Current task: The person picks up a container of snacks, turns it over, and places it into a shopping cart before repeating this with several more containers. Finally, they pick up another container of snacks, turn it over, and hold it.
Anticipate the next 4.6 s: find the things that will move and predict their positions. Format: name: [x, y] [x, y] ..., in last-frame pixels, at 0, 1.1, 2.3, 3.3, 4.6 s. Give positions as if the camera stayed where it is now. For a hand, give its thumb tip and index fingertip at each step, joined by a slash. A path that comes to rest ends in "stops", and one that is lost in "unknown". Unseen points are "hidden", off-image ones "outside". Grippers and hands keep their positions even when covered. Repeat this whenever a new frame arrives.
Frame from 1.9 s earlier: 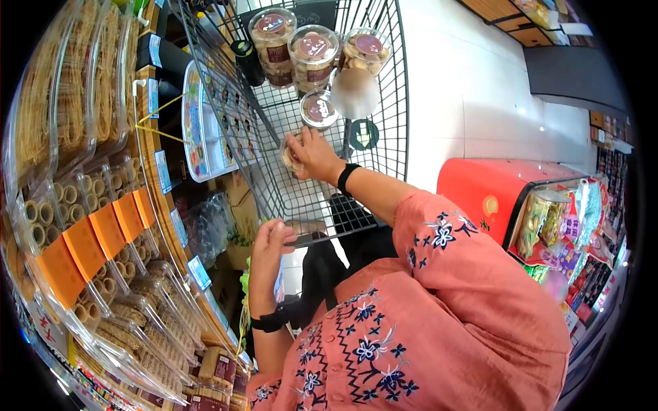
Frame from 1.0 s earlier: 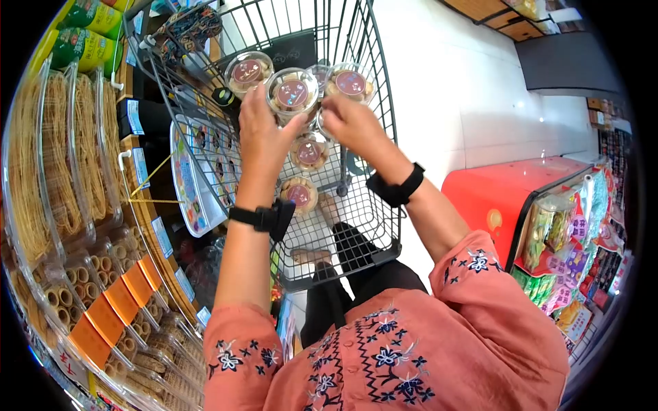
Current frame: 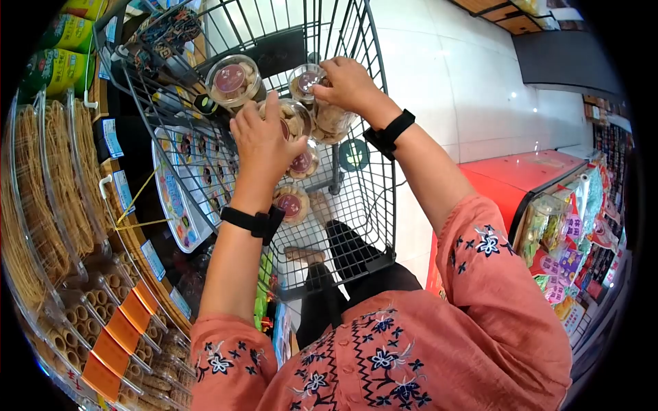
clear biscuit tub with maroon label: [287, 122] [244, 170] [249, 191] [257, 185] [279, 105]
clear tub of long crisp pastries with maroon label: [307, 83] hidden [288, 84] [288, 72] [296, 51]
left hand: [299, 137]/[274, 93] [255, 178]/[209, 154] [260, 203]/[209, 183] [272, 199]/[219, 171] [321, 117]/[297, 80]
right hand: [316, 87]/[324, 66] [285, 83]/[304, 57] [279, 90]/[304, 60] [272, 63]/[298, 31] [296, 34]/[331, 23]

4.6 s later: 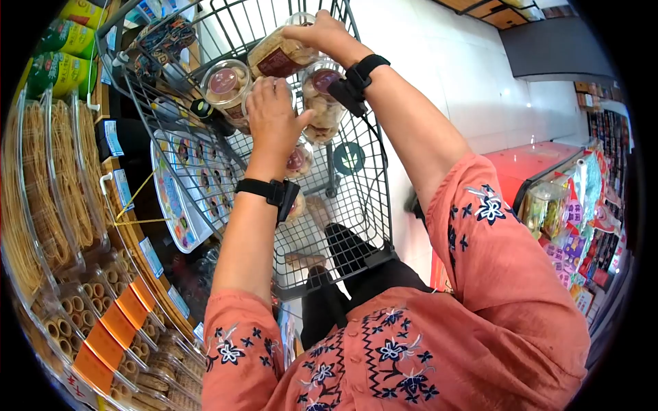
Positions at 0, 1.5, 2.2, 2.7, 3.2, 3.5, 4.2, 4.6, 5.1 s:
clear biscuit tub with maroon label: [269, 103] [247, 138] stops
clear biscuit tub with maroon label: [323, 87] [326, 124] [300, 159] stops
clear tub of long crisp pastries with maroon label: [283, 51] [292, 47] [318, 65] [253, 358] outside outside outside outside outside
left hand: [309, 111]/[285, 78] [351, 143]/[320, 107] [280, 157]/[247, 143] [190, 371]/[222, 310] outside outside outside outside outside
right hand: [282, 36]/[315, 25] [313, 20]/[325, 13] [374, 49]/[380, 22] outside/[227, 271] unknown

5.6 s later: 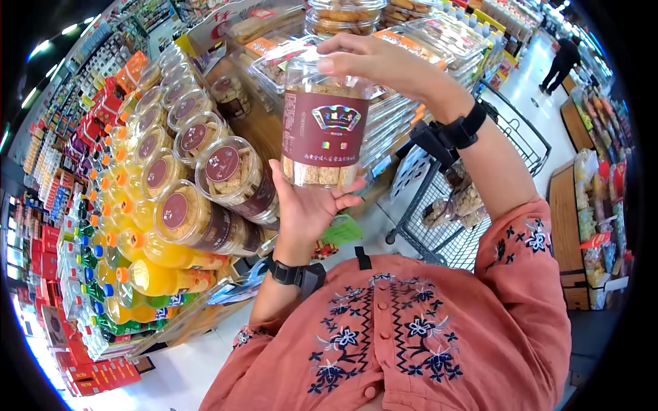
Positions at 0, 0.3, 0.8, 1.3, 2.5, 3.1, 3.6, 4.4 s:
clear tub of long crisp pastries with maroon label: [326, 121] [320, 124] [318, 126] [312, 134] [365, 171] [419, 211] [425, 224] [430, 229]
left hand: [268, 159]/[335, 143] [269, 161]/[335, 147] [270, 164]/[335, 154] [266, 172]/[332, 163] [308, 210]/[375, 190] [359, 237]/[409, 221] [365, 250]/[416, 234] [369, 257]/[420, 238]
right hand: [323, 68]/[319, 56] [309, 73]/[310, 57] [301, 75]/[301, 64] [295, 81]/[292, 71] [371, 115]/[345, 103] [453, 168]/[427, 149] [464, 182]/[437, 162] [470, 187]/[442, 166]

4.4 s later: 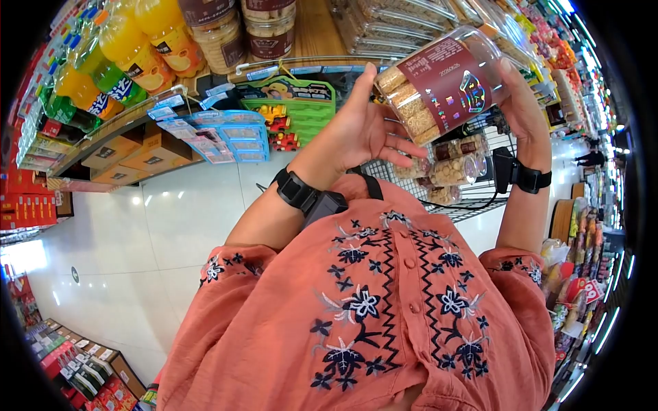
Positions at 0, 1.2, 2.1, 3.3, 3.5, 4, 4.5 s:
clear tub of long crisp pastries with maroon label: [441, 85] [446, 80] [417, 55] [423, 112] [426, 112] [430, 116] [436, 116]
left hand: [366, 63]/[420, 106] [379, 56]/[422, 84] [341, 39]/[397, 70] [365, 87]/[402, 118] [367, 87]/[403, 119] [373, 90]/[409, 123] unknown
right hand: [501, 56]/[474, 46] [498, 57]/[473, 45] [457, 19]/[438, 23] [470, 91]/[450, 88] [473, 95]/[451, 85] [477, 99]/[456, 89] [479, 99]/[458, 89]

